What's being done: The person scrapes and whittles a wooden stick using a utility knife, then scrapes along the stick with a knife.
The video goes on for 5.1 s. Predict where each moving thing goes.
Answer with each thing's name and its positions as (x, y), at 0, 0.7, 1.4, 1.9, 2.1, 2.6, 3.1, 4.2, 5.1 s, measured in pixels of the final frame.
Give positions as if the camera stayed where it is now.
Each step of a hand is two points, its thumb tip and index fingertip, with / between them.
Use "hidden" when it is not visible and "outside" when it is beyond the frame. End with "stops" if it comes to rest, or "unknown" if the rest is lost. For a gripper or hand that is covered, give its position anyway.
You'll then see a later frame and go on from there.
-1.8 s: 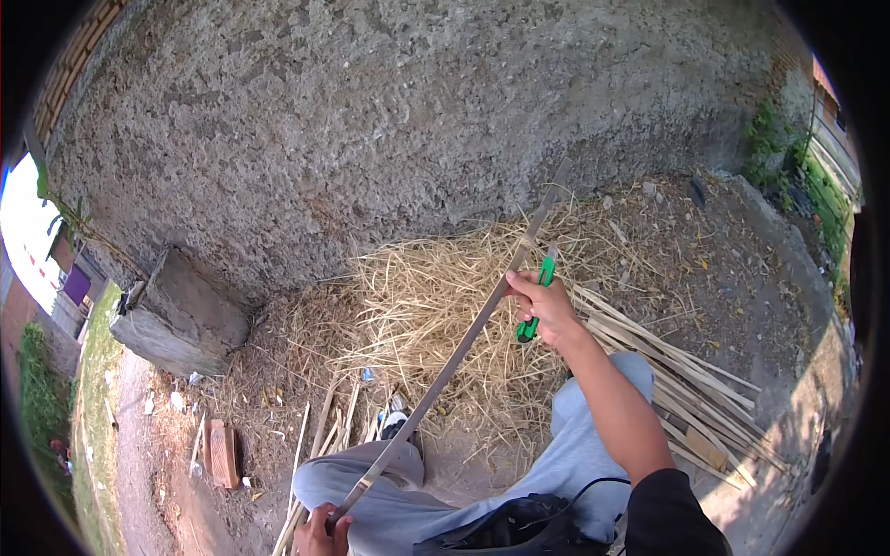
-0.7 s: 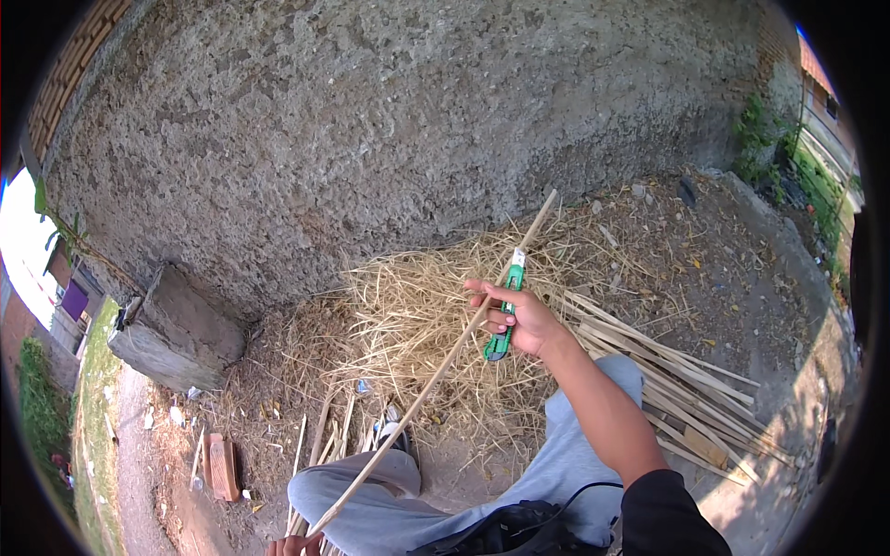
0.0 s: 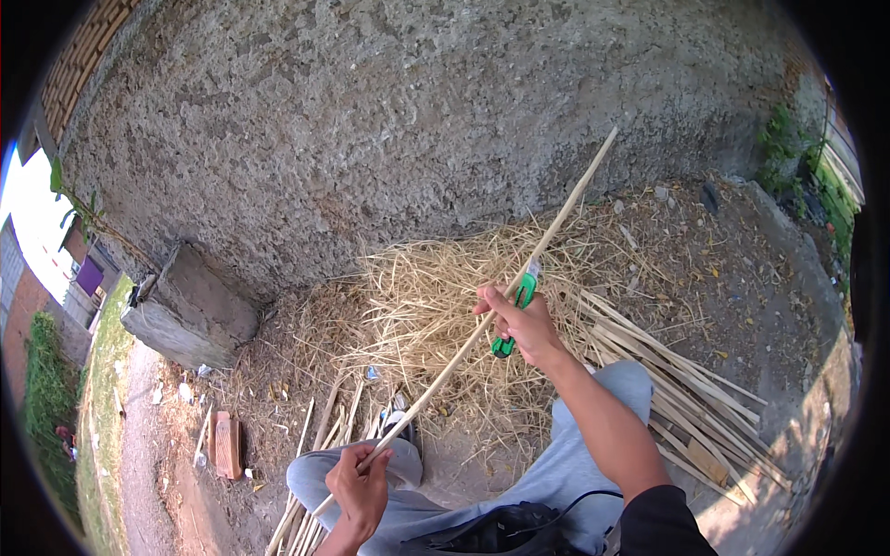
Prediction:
long flat bamboo stick: (481, 329) (511, 289) (462, 308) (444, 323) (445, 313) (447, 318) (457, 333) (452, 296) (447, 298)
green utility knife: (519, 309) (534, 274) (491, 355) (482, 360) (479, 360) (484, 356) (523, 318) (483, 356) (459, 374)
left hand: (389, 453)/(371, 455) (456, 393)/(459, 407) (442, 386)/(455, 406) (430, 377)/(443, 396) (436, 372)/(446, 391) (443, 381)/(436, 395) (434, 411)/(425, 418) (426, 386)/(436, 396) (421, 387)/(432, 406)
right hand: (492, 287)/(482, 297) (516, 257)/(500, 246) (476, 353)/(477, 349) (465, 360)/(465, 355) (463, 357)/(468, 358) (469, 342)/(479, 351) (514, 315)/(515, 314) (472, 350)/(473, 345) (454, 377)/(448, 356)

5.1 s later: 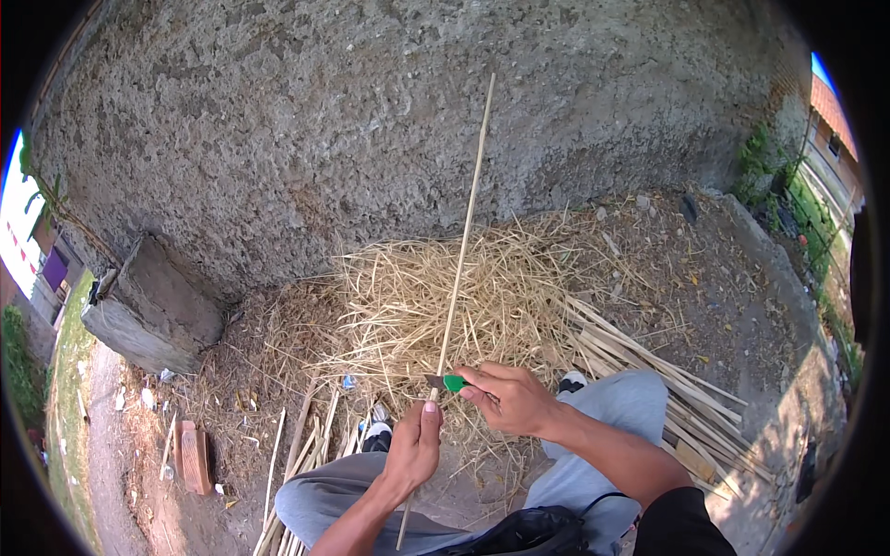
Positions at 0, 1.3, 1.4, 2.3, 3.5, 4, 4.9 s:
long flat bamboo stick: (453, 303) (443, 319) (442, 321) (458, 336) (442, 401) (458, 402) (457, 406)
green utility knife: (473, 388) (465, 384) (465, 384) (489, 357) (522, 300) (544, 317) (569, 317)
left hand: (427, 403)/(437, 422) (422, 414)/(427, 428) (422, 413)/(427, 428) (425, 447)/(427, 462) outside outside outside
right hand: (467, 391)/(459, 368) (458, 388)/(463, 382) (458, 387)/(464, 380) (485, 350)/(494, 349) (516, 298)/(520, 302) (521, 304)/(518, 301) (564, 274)/(550, 292)

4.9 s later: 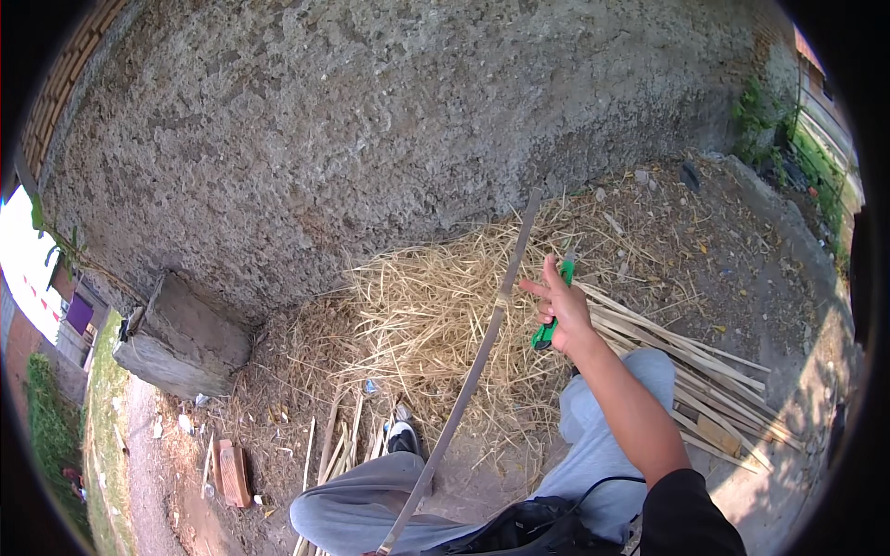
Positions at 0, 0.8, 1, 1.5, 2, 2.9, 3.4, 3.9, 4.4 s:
long flat bamboo stick: (463, 398) (458, 405) (456, 398) (454, 405) (449, 407) (454, 410) (439, 413) (437, 417) (454, 450)
green utility knife: (555, 303) (529, 312) (515, 316) (508, 340) (499, 344) (498, 357) (492, 349) (487, 346) (529, 310)
left hand: outside/(380, 555) (426, 487)/(412, 460) (459, 412)/(468, 407) (464, 409)/(465, 426) (459, 408)/(472, 401) (466, 392)/(466, 412) (452, 399)/(449, 416) (448, 408)/(446, 425) (460, 446)/(453, 462)
right hand: (544, 261)/(534, 281) (487, 313)/(491, 310) (475, 325)/(481, 316) (497, 341)/(496, 336) (489, 346)/(487, 339) (488, 356)/(495, 361) (484, 347)/(488, 353) (477, 344)/(481, 350) (519, 311)/(520, 318)

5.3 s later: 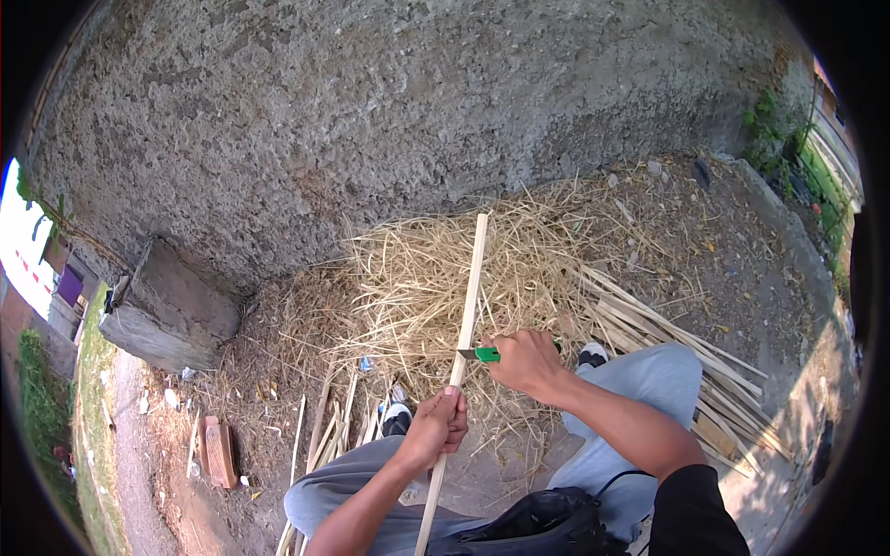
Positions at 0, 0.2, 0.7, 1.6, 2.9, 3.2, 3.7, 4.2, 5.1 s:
long flat bamboo stick: (451, 410) (451, 411) (447, 419) (442, 437) (447, 411) (448, 408) (445, 409) (465, 405) (465, 399)
green utility knife: (508, 352) (509, 349) (510, 344) (571, 272) (511, 343) (509, 340) (505, 339) (515, 331) (517, 328)
left hand: (455, 390)/(461, 410) (453, 379)/(455, 408) (454, 381)/(456, 411) (454, 411)/(449, 439) (456, 376)/(464, 398) (454, 375)/(464, 396) (440, 368)/(451, 377) (417, 358)/(438, 377) (462, 393)/(480, 411)
right hand: (496, 355)/(494, 346) (496, 355)/(492, 343) (502, 338)/(502, 337) (560, 273)/(565, 276) (504, 344)/(506, 346) (502, 337)/(503, 340) (495, 340)/(498, 340) (477, 329)/(483, 336) (491, 349)/(499, 347)

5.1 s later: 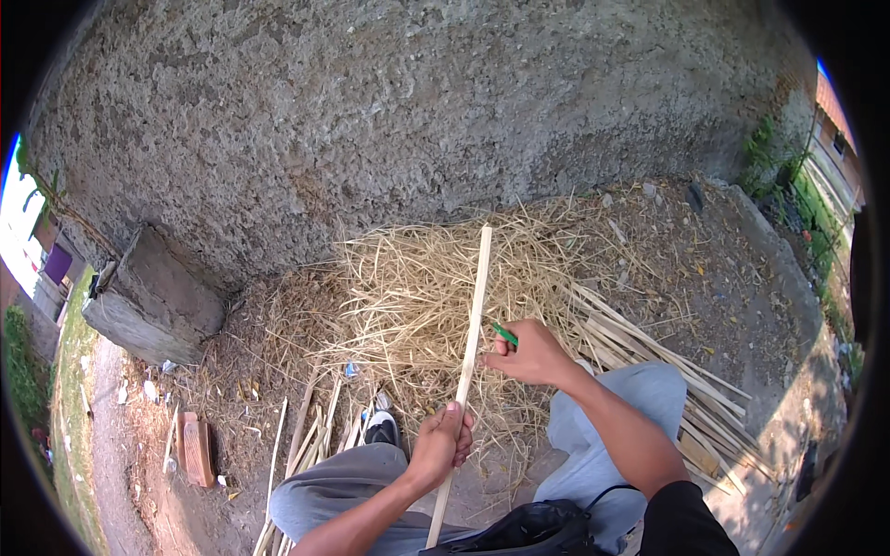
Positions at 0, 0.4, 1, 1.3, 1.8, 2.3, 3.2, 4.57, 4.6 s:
long flat bamboo stick: (459, 410) (454, 414) (447, 415) (450, 419) (444, 441) (407, 452) (445, 440) (313, 372) (295, 352)
green utility knife: (515, 341) (514, 355) (510, 352) (513, 353) (525, 328) (552, 319) (510, 346) (541, 313) (542, 314)
left hand: (456, 404)/(474, 423) (456, 394)/(465, 418) (447, 390)/(460, 412) (451, 391)/(461, 417) (454, 409)/(457, 432) (417, 421)/(424, 441) (452, 432)/(445, 444) (364, 376)/(368, 368) (354, 356)/(358, 347)
right hand: (487, 360)/(495, 359) (506, 353)/(508, 359) (505, 349)/(508, 354) (507, 350)/(508, 350) (525, 323)/(525, 324) (543, 323)/(543, 319) (507, 342)/(508, 345) (521, 318)/(507, 305) (518, 319)/(507, 307)

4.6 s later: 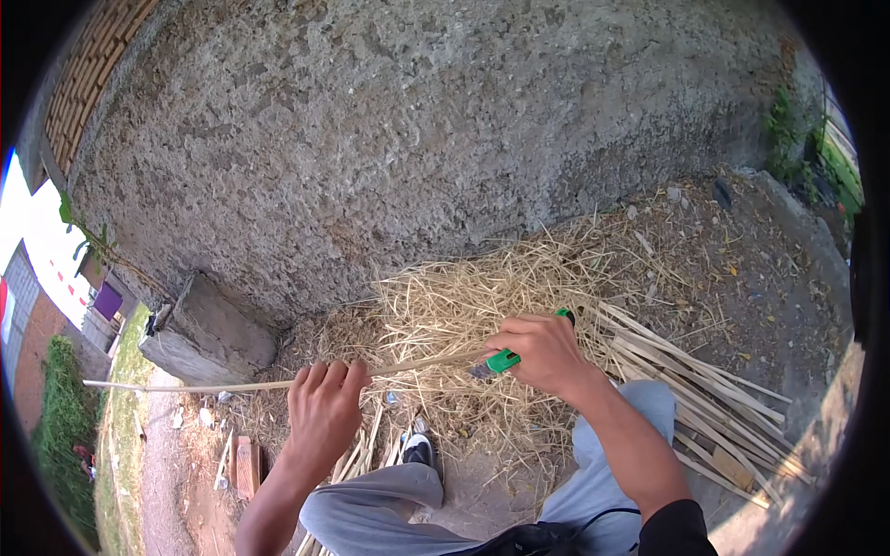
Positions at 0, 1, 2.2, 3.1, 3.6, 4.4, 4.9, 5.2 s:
long flat bamboo stick: (313, 382) (388, 199) (478, 200) (482, 238) (534, 263) (464, 347) (448, 371) (481, 360)
green utility knife: (526, 346) (505, 352) (500, 348) (527, 315) (547, 301) (534, 321) (579, 293) (593, 288)
left hand: (358, 386)/(361, 378) (501, 408)/(485, 382) (472, 424)/(473, 403) (445, 409)/(436, 403) (420, 454)/(408, 449) (270, 508)/(264, 502) (258, 496)/(263, 514) (285, 506)/(282, 519)
right hand: (505, 352)/(492, 342) (463, 346)/(467, 347) (455, 354)/(472, 359) (494, 299)/(489, 293) (536, 268)/(525, 263) (531, 279)/(502, 292) (571, 258)/(555, 273) (588, 251)/(574, 269)

